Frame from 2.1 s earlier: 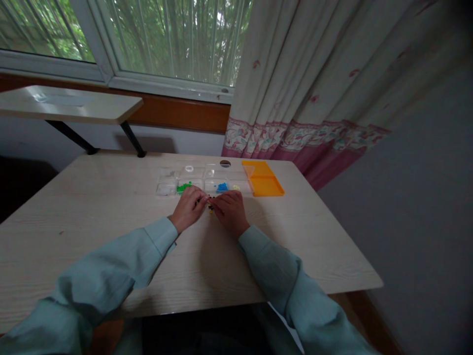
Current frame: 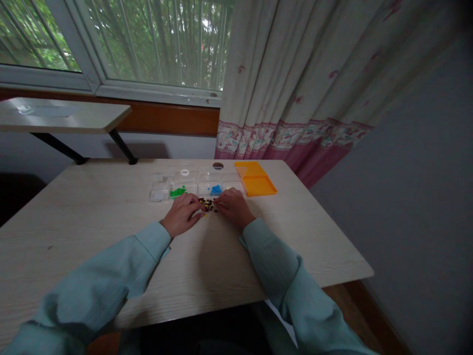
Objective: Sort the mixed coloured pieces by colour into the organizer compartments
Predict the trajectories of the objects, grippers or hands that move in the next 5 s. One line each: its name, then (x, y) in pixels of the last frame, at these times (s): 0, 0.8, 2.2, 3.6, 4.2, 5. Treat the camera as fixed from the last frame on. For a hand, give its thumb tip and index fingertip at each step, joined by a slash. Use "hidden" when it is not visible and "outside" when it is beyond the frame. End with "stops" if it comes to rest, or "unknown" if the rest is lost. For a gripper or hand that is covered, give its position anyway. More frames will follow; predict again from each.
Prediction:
left hand: (203, 214)/(205, 211) (200, 201)/(200, 203) (196, 197)/(199, 201) (200, 205)/(204, 203) (198, 209)/(201, 205) (200, 208)/(199, 206)
right hand: (216, 205)/(214, 203) (211, 204)/(209, 202) (236, 186)/(235, 187) (215, 206)/(211, 203) (219, 200)/(213, 198) (219, 200)/(213, 198)

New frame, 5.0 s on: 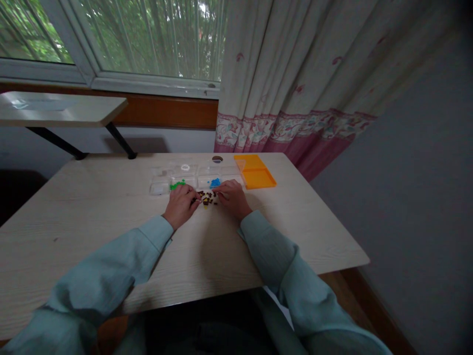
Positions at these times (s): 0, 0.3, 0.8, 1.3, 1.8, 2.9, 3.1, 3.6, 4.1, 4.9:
left hand: (200, 202)/(199, 200) (201, 201)/(199, 201) (200, 193)/(199, 196) (201, 192)/(201, 198) (198, 190)/(201, 195) (201, 199)/(208, 195) (200, 199)/(206, 197) (199, 201)/(202, 199) (198, 200)/(200, 196) (201, 196)/(199, 197)
right hand: (219, 194)/(213, 192) (218, 193)/(212, 192) (212, 196)/(208, 193) (204, 197)/(203, 197) (219, 186)/(218, 187) (227, 183)/(225, 183) (227, 182)/(225, 184) (227, 183)/(224, 184) (226, 182)/(224, 184) (219, 188)/(218, 188)

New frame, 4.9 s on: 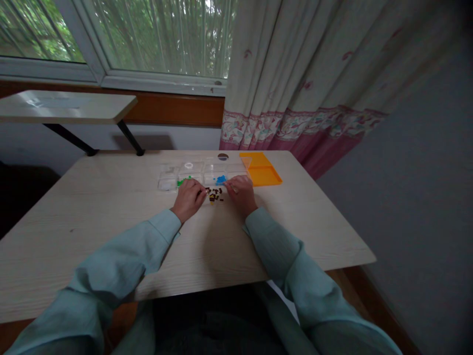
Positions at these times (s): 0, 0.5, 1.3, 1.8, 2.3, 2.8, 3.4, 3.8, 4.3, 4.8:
right hand: (225, 184)/(223, 185) (210, 196)/(209, 195) (240, 177)/(238, 178) (233, 180)/(231, 181) (232, 180)/(231, 181) (234, 179)/(232, 181) (229, 182)/(227, 184) (209, 195)/(206, 190) (212, 193)/(208, 193) (241, 177)/(240, 178)

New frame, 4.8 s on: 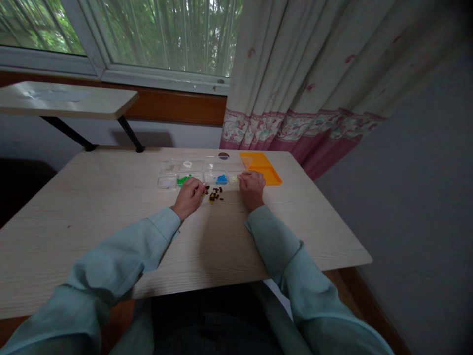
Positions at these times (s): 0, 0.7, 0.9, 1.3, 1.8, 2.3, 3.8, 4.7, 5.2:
left hand: (205, 184)/(204, 192) (213, 197)/(220, 192) (211, 196)/(217, 193) (205, 194)/(210, 195) (207, 198)/(212, 197) (211, 201)/(213, 197) (208, 189)/(206, 194) (217, 194)/(220, 191) (216, 194)/(217, 192)
right hand: (242, 176)/(240, 178) (237, 177)/(233, 178) (236, 177)/(233, 179) (236, 177)/(232, 178) (236, 178)/(232, 179) (235, 178)/(232, 179) (212, 192)/(210, 192) (236, 177)/(234, 179) (235, 177)/(233, 178)

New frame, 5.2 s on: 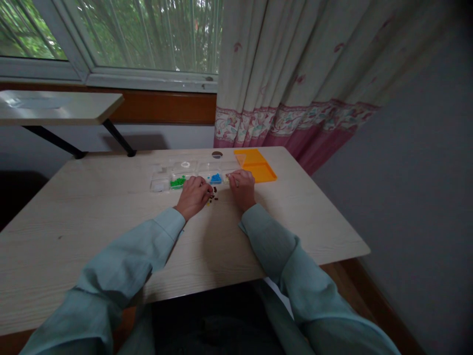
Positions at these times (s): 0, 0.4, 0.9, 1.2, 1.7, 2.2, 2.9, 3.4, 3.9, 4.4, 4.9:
pile of brown and yellow pieces: (214, 194) (214, 194) (214, 194) (214, 194) (214, 194) (214, 194) (214, 194) (199, 195) stops
left hand: (211, 194)/(212, 192) (208, 189)/(206, 189) (198, 187)/(199, 191) (201, 187)/(201, 192) (201, 187)/(200, 194) (192, 187)/(197, 188) (188, 195)/(191, 188) (190, 198)/(201, 187) (197, 195)/(204, 191) (199, 201)/(201, 189) (191, 197)/(199, 192)
right hand: (230, 175)/(228, 176) (229, 176)/(226, 177) (206, 192)/(204, 190) (205, 194)/(203, 192) (207, 194)/(202, 194) (238, 172)/(236, 172) (230, 180)/(226, 178) (217, 192)/(209, 190) (214, 193)/(205, 190) (218, 193)/(208, 188) (216, 196)/(207, 192)

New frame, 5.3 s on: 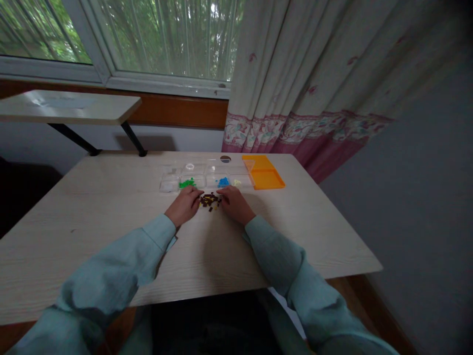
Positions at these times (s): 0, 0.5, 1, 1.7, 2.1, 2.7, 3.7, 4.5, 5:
small dark brown piece: hidden hidden hidden hidden hidden hidden hidden (215, 193) (258, 176)
left hand: (200, 199)/(206, 194) (212, 211)/(209, 195) (211, 208)/(210, 192) (209, 206)/(206, 196) (206, 204)/(207, 194) (206, 196)/(207, 194) (207, 197)/(207, 197) (211, 194)/(211, 195) (201, 190)/(201, 189)
right hand: (224, 198)/(215, 193) (222, 206)/(217, 194) (220, 200)/(213, 194) (218, 196)/(214, 195) (213, 195)/(210, 195) (217, 190)/(213, 192) (218, 189)/(214, 191) (213, 192)/(215, 195) (263, 173)/(260, 176)

